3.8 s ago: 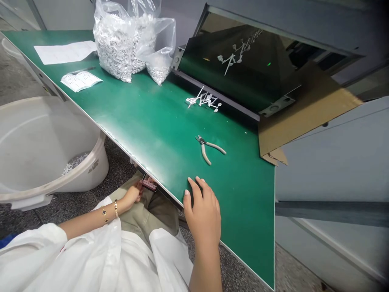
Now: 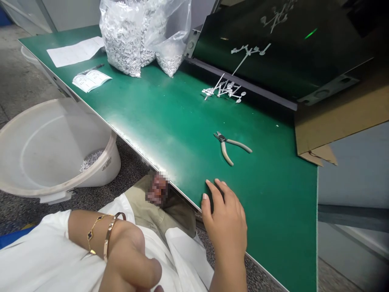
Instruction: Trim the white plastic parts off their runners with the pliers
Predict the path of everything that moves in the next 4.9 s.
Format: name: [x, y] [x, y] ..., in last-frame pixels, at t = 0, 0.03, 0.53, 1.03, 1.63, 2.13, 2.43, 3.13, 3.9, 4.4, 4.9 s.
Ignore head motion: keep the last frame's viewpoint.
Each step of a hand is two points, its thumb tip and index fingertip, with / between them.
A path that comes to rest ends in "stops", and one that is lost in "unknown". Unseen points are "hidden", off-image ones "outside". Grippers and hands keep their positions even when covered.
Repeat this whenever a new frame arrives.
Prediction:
left hand: [161, 266]/[153, 276] [161, 266]/[153, 276] [154, 265]/[147, 283] [164, 278]/[163, 280] [151, 191]/[152, 189] [148, 186]/[152, 179] [149, 187]/[154, 181] [147, 187]/[153, 183] [159, 181]/[163, 181] [157, 185]/[161, 184] [155, 183]/[159, 185]
right hand: [208, 195]/[207, 183] [208, 195]/[207, 183] [208, 196]/[207, 183] [208, 196]/[207, 183] [208, 195]/[206, 182] [208, 196]/[206, 182] [207, 196]/[207, 183] [208, 197]/[207, 182] [208, 195]/[207, 181] [170, 204]/[169, 200] [169, 189]/[163, 186]

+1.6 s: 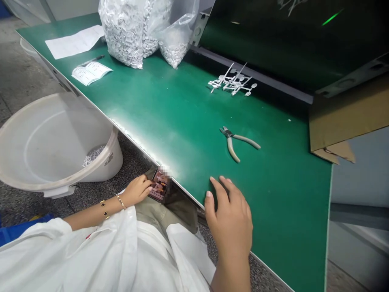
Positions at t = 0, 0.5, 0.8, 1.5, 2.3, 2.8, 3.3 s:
left hand: [152, 187]/[154, 185] [149, 182]/[153, 175] [150, 183]/[155, 177] [149, 183]/[154, 179] [161, 177]/[165, 177] [158, 181]/[163, 180] [156, 179]/[161, 181]
right hand: [211, 193]/[210, 179] [211, 193]/[210, 179] [211, 193]/[211, 180] [211, 194]/[211, 179] [212, 192]/[211, 178] [172, 200]/[171, 196] [171, 185]/[165, 182]

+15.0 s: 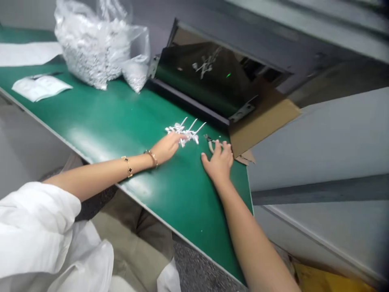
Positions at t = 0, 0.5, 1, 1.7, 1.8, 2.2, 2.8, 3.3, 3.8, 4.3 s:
cutting pliers with beige handles: [211, 142] [215, 137] [214, 151] [203, 160] [204, 160] [226, 162] [221, 162] [199, 162] stops
white plastic runner with round parts: [177, 134] [201, 153] [195, 139] [198, 140] [198, 140] [200, 139] [198, 154] [200, 146] stops
left hand: [175, 141]/[184, 138] [197, 153]/[194, 150] [190, 137]/[194, 138] [191, 141]/[195, 141] [191, 141]/[195, 141] [191, 144]/[193, 146] [191, 145]/[181, 155] [188, 139]/[180, 153] [189, 142]/[181, 155] [189, 144]/[182, 156]
right hand: [206, 153]/[219, 141] [213, 143]/[223, 138] [214, 155]/[208, 155] [201, 168]/[203, 160] [202, 168]/[204, 160] [216, 168]/[217, 158] [218, 169]/[212, 159] [198, 168]/[201, 159] stops

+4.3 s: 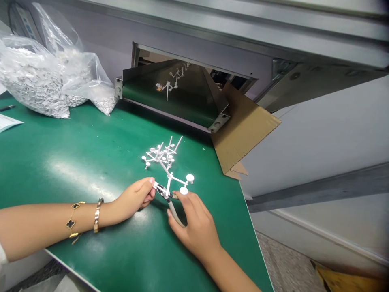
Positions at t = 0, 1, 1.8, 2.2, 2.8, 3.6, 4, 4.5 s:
cutting pliers with beige handles: [170, 202] [181, 204] [196, 200] [203, 202] [170, 202] [171, 201] [169, 201] [181, 204]
white plastic runner with round parts: [171, 179] [178, 181] [161, 197] [160, 187] [153, 196] [153, 199] [160, 206] [159, 197]
left hand: [156, 178]/[151, 194] [155, 178]/[150, 192] [164, 181]/[159, 202] [163, 181]/[156, 197] [156, 178]/[152, 191] [156, 177]/[150, 191] [158, 179]/[156, 193] [156, 176]/[154, 188]
right hand: [174, 208]/[173, 195] [180, 211]/[180, 199] [205, 218]/[179, 205] [204, 218]/[182, 200] [171, 210]/[169, 194] [171, 209]/[168, 196] [173, 208]/[169, 198] [183, 218]/[173, 200]

